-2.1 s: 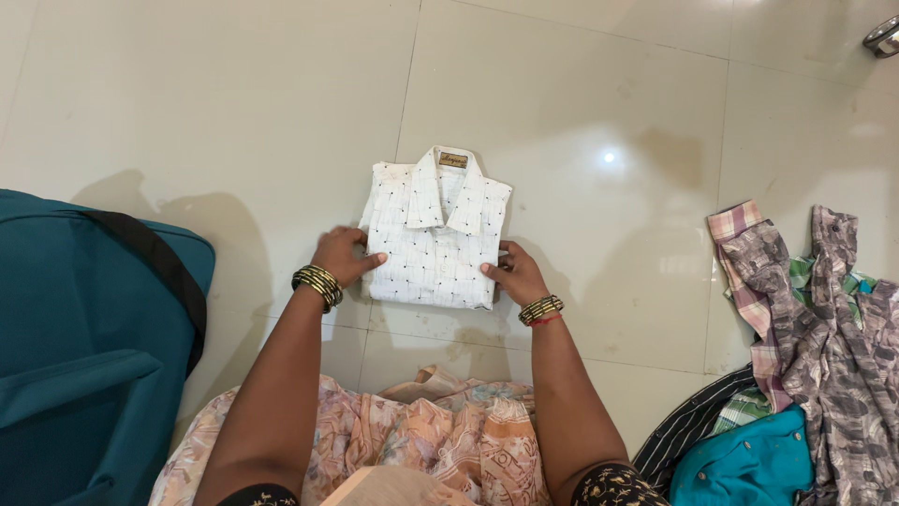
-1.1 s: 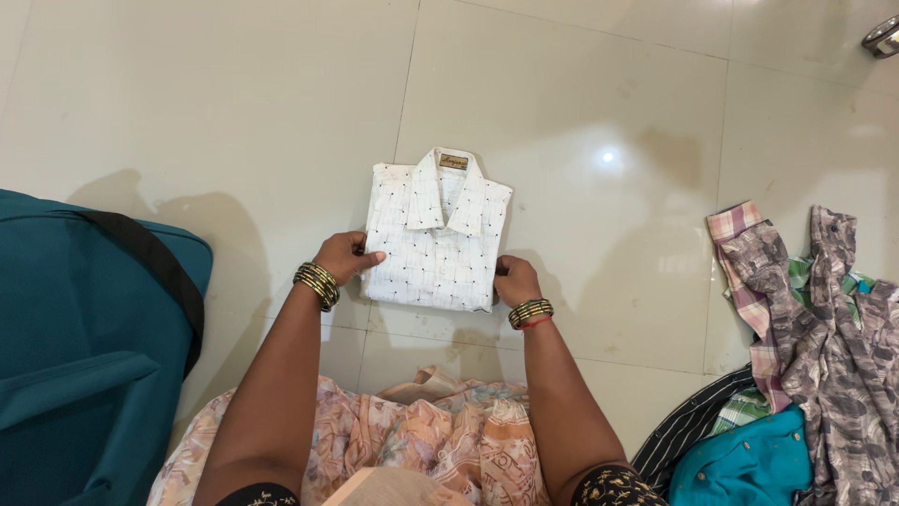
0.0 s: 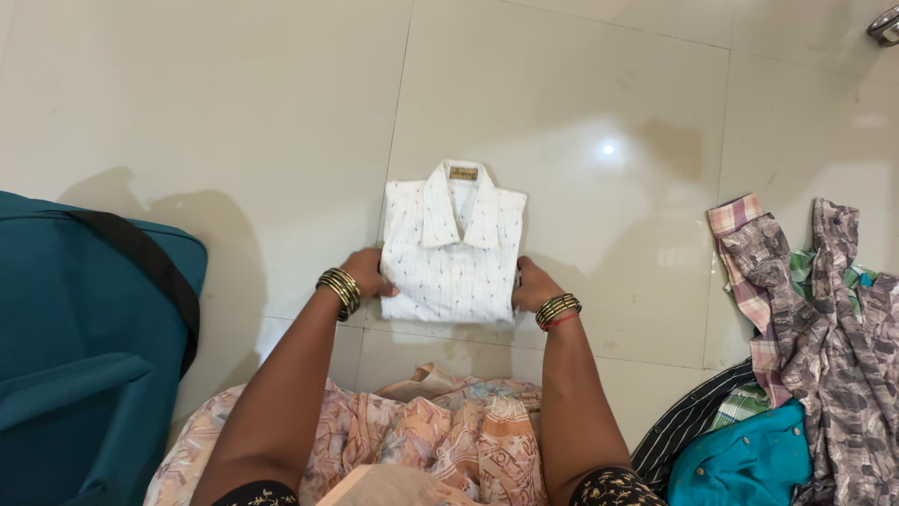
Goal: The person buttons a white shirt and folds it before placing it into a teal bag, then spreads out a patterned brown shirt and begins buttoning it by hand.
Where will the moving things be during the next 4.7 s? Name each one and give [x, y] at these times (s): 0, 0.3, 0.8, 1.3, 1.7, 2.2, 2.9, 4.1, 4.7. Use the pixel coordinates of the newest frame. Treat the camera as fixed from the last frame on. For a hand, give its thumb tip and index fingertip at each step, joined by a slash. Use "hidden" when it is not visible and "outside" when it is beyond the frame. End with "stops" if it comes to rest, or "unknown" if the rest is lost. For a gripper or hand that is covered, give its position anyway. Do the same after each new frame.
left hand: [396, 291]/[389, 265] [422, 267]/[409, 237] [499, 331]/[499, 297] [474, 297]/[465, 281] [425, 240]/[398, 206] [429, 245]/[395, 206] [444, 261]/[394, 205] stops
right hand: [512, 294]/[515, 267] [540, 241]/[547, 238] [492, 241]/[508, 219] [481, 236]/[500, 206] [482, 236]/[500, 206] [480, 234]/[505, 204] [454, 261]/[507, 204] [451, 255]/[461, 238] [469, 253]/[470, 256]

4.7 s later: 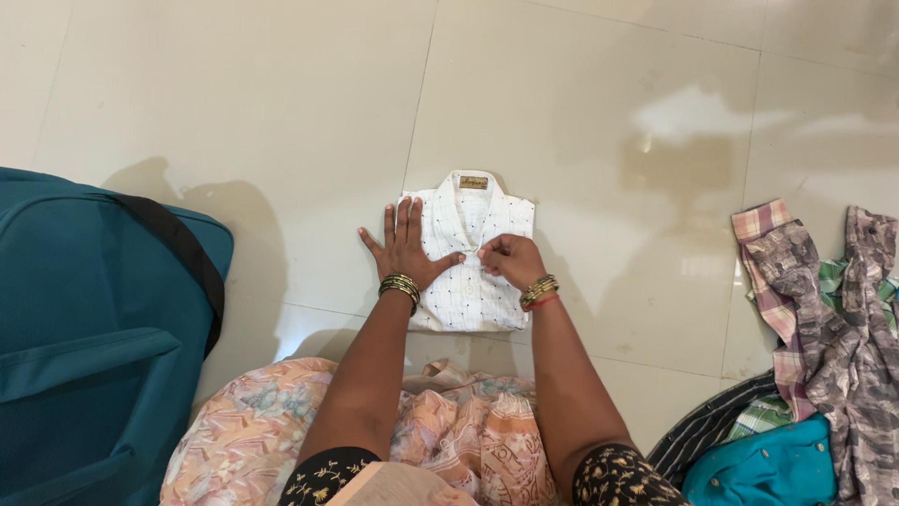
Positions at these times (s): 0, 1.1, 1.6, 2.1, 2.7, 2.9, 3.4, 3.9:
left hand: [465, 262]/[415, 199] [505, 303]/[496, 263] [516, 338]/[523, 300] [518, 343]/[525, 303] [522, 344]/[527, 301] [522, 346]/[527, 299] [519, 361]/[524, 313] [431, 287]/[389, 262]
right hand: [484, 252]/[485, 256] [550, 212]/[547, 216] [524, 221]/[531, 221] [538, 218]/[543, 219] [523, 220]/[528, 214] [538, 220]/[543, 216] [517, 269]/[536, 261] [509, 310]/[530, 303]

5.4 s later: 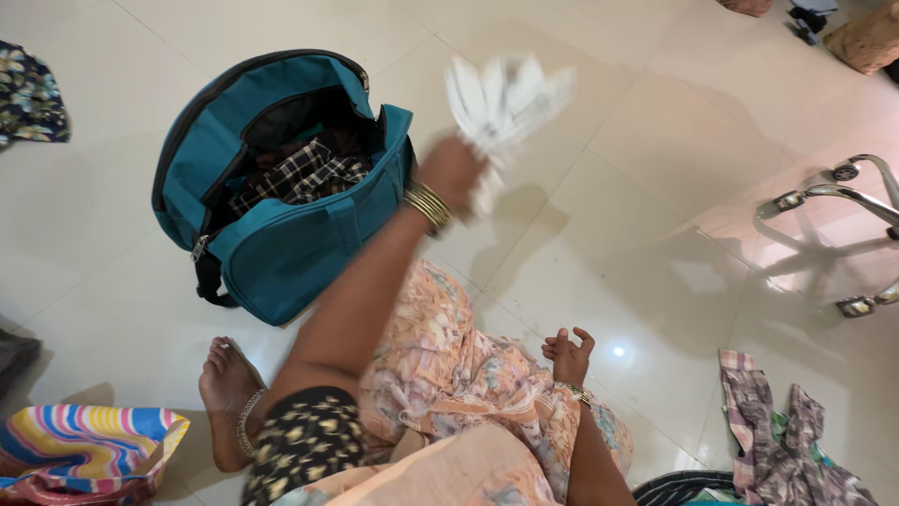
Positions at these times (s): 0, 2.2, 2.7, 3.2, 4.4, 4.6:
white dotted shirt: [503, 115] hidden hidden hidden [338, 164] [338, 164]
brown patterned shirt: [780, 447] outside outside [871, 499] [542, 235] [539, 241]
right hand: [564, 328]/[574, 329] outside outside [790, 488]/[793, 470] [585, 321]/[652, 282] [630, 305]/[646, 277]

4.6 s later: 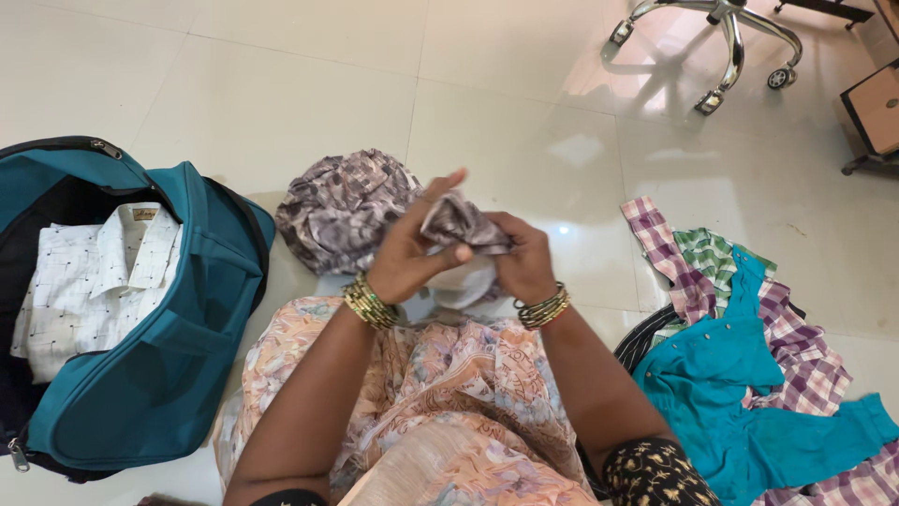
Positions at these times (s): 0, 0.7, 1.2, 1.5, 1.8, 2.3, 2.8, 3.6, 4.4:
brown patterned shirt: [393, 225] [501, 256] [533, 260] [571, 234] [474, 192] [436, 238] [440, 227] [429, 221] [419, 247]
left hand: [470, 254]/[458, 178] [496, 301]/[467, 287] [342, 170]/[339, 163] [423, 149]/[397, 117] [453, 111]/[403, 43] [410, 319]/[402, 310] [386, 276]/[354, 265] [392, 278]/[397, 271] [234, 343]/[251, 361]
right hand: [484, 243]/[482, 212] [611, 215]/[604, 191] [685, 249]/[682, 229] [872, 227]/[853, 220] [576, 153]/[654, 110] [469, 312]/[465, 303] [536, 285]/[561, 290] [477, 306]/[466, 293] [447, 306]/[457, 281]

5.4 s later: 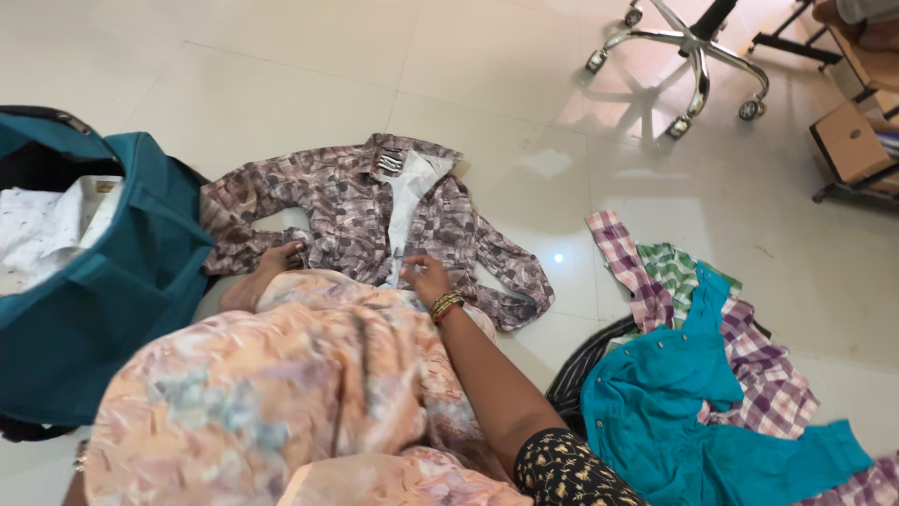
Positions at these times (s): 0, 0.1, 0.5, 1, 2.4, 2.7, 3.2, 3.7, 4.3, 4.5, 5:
brown patterned shirt: [386, 225] [389, 225] [373, 207] [373, 207] [381, 219] [391, 231] [392, 226] [391, 240] stops
left hand: [300, 263]/[299, 279] [300, 267]/[299, 281] [280, 277]/[281, 289] [355, 185]/[327, 188] [412, 281]/[408, 280] [404, 316]/[402, 310] [414, 333]/[410, 331] [404, 305]/[399, 286] [411, 308]/[401, 298] [414, 269]/[404, 268] [410, 249]/[409, 239]
right hand: [402, 273]/[410, 264] [403, 279]/[411, 267] [429, 291]/[425, 279] [546, 278]/[546, 268] [542, 290]/[544, 292] [421, 311]/[423, 286] [429, 315]/[425, 290] [430, 321]/[435, 315] [437, 299]/[442, 281] [443, 304]/[447, 293] [442, 265]/[452, 257]

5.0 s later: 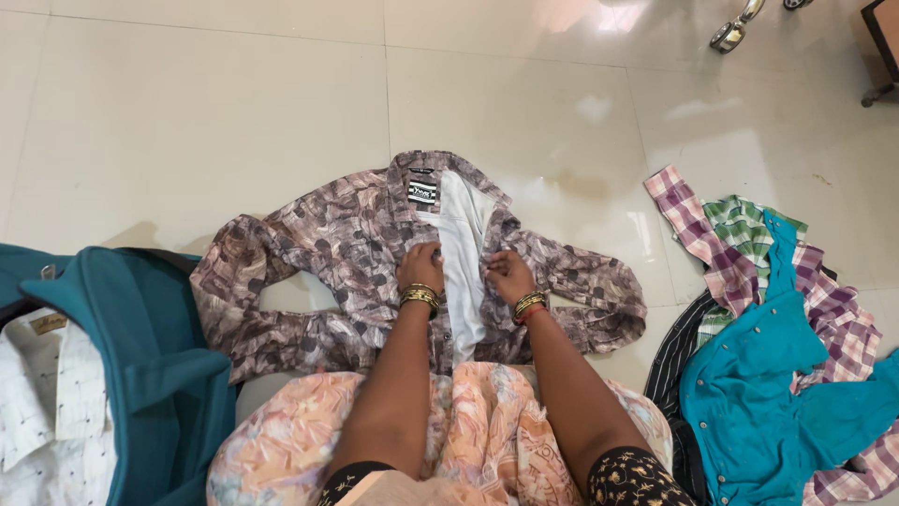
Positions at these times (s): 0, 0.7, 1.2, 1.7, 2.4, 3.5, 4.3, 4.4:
brown patterned shirt: [433, 264] [439, 263] [438, 285] [432, 300] stops
left hand: [442, 260]/[439, 246] [438, 254]/[433, 255] [431, 263]/[430, 262] [451, 282]/[450, 279] [453, 276]/[452, 272] [452, 286]/[452, 282] [448, 283]/[441, 280] [447, 284]/[438, 277]
right hand: [482, 272]/[491, 259] [503, 233]/[507, 231] [490, 252]/[494, 245] [461, 284]/[460, 282] [465, 280]/[465, 277] [462, 289]/[461, 290] [452, 297]/[455, 297] [451, 297]/[455, 296]

